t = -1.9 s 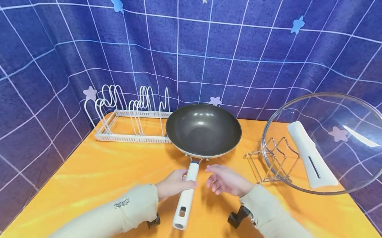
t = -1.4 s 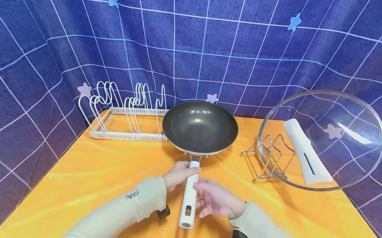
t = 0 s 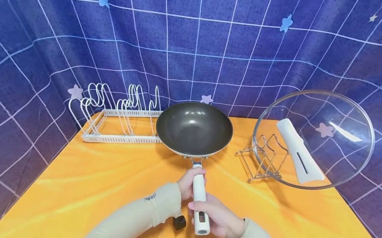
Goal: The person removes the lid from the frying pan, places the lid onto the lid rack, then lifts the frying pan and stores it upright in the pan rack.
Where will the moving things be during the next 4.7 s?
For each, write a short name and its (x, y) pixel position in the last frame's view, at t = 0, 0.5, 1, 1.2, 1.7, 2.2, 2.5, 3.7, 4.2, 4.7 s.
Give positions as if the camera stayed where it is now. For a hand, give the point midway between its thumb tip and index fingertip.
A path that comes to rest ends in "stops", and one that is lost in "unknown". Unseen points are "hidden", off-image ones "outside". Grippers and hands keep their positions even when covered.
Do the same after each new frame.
white frying pan with dark interior: (195, 132) (195, 132) (195, 132) (195, 132) (195, 126) (196, 118) (195, 117) (193, 106) (195, 97) (191, 93)
right hand: (185, 200) (185, 202) (185, 204) (186, 206) (192, 211) (194, 210) (192, 208) (192, 201) (193, 200) (189, 208)

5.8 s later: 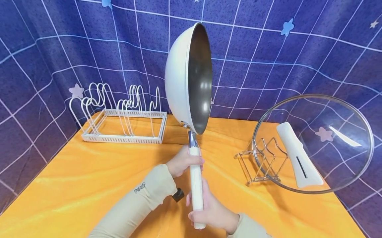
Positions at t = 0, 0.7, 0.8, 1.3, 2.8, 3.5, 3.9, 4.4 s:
white frying pan with dark interior: (189, 83) (174, 70) (173, 70) (167, 69) (160, 65) (151, 61) (158, 62) (164, 61)
left hand: (199, 159) (189, 161) (187, 161) (184, 161) (177, 155) (172, 152) (169, 155) (166, 153)
right hand: (186, 195) (180, 200) (178, 201) (176, 200) (171, 191) (166, 183) (165, 186) (159, 186)

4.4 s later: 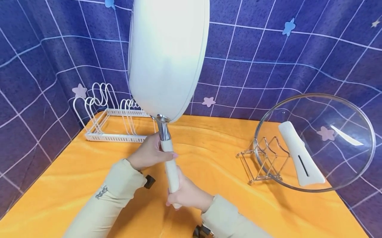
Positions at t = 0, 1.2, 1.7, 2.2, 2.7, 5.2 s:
white frying pan with dark interior: (167, 61) (166, 66) (168, 67) (163, 72) (159, 73) (160, 86)
left hand: (168, 152) (164, 151) (164, 151) (164, 147) (161, 146) (161, 153)
right hand: (162, 184) (154, 189) (154, 186) (155, 182) (152, 182) unknown

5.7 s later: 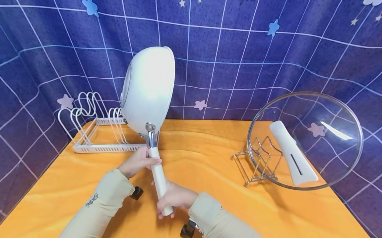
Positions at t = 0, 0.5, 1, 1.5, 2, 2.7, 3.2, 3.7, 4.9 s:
white frying pan with dark interior: (149, 94) (150, 97) (150, 100) (147, 102) (146, 106) (146, 107) (146, 106) (146, 107) (138, 109)
left hand: (156, 159) (157, 160) (157, 162) (154, 163) (154, 166) (154, 167) (154, 165) (153, 166) (145, 171)
right hand: (150, 197) (151, 198) (151, 199) (148, 200) (148, 203) (148, 202) (148, 200) (147, 200) (138, 208)

